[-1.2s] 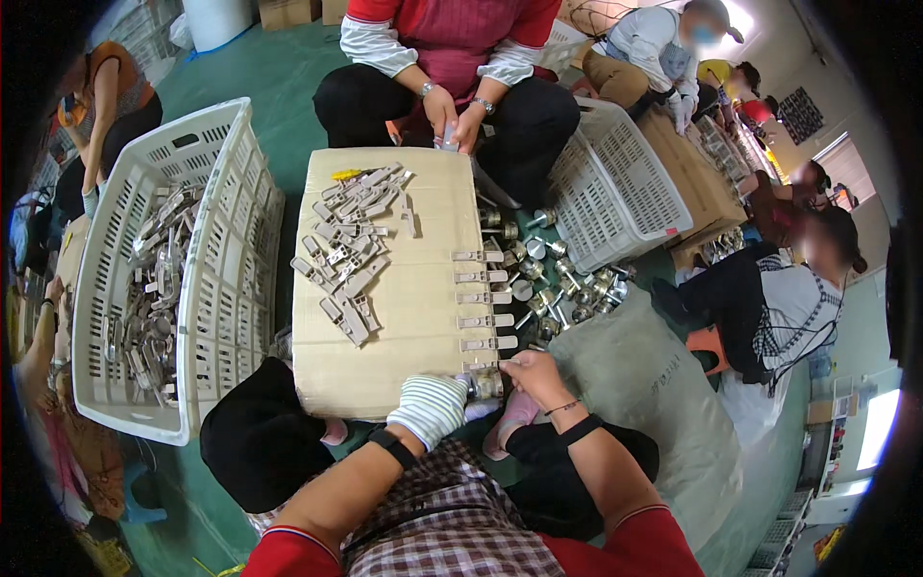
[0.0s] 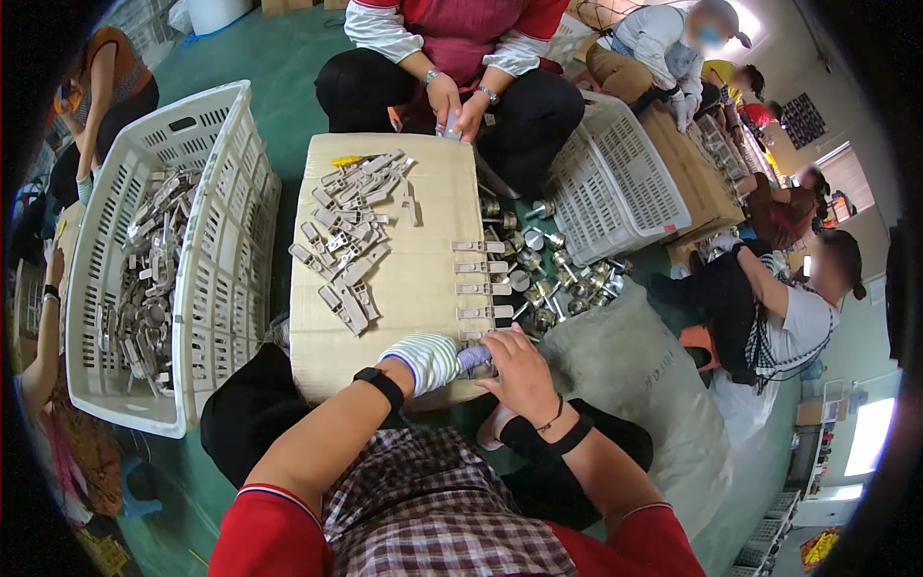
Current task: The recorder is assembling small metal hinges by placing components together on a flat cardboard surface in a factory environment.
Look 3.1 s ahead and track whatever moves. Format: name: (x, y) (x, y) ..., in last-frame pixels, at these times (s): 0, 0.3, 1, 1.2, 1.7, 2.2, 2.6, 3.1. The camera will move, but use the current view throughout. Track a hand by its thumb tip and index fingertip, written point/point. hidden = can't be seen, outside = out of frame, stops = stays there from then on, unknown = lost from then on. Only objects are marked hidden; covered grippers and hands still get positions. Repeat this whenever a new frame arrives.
round metal pressing tool: (483, 361) (474, 351) (472, 334) (469, 329) (476, 316) (469, 298) (469, 297) (469, 278)
small metal hinge: (476, 336) (485, 342) (504, 356) (505, 353) hidden hidden hidden hidden
small metal hinge: (483, 288) (483, 288) (483, 288) (483, 288) (483, 288) (488, 295) (493, 300) (498, 306)
left hand: (481, 349)/(456, 356) (448, 321)/(436, 337) (456, 379)/(436, 341) (460, 372)/(436, 334) (484, 346)/(450, 323) (477, 310)/(447, 305) (459, 343)/(435, 298) (482, 314)/(449, 291)
right hand: (484, 382)/(486, 340) (481, 372)/(484, 331) (484, 352)/(479, 317) (481, 341)/(478, 312) (483, 329)/(475, 293) (483, 330)/(475, 279) (481, 325)/(473, 281) (475, 295)/(468, 272)

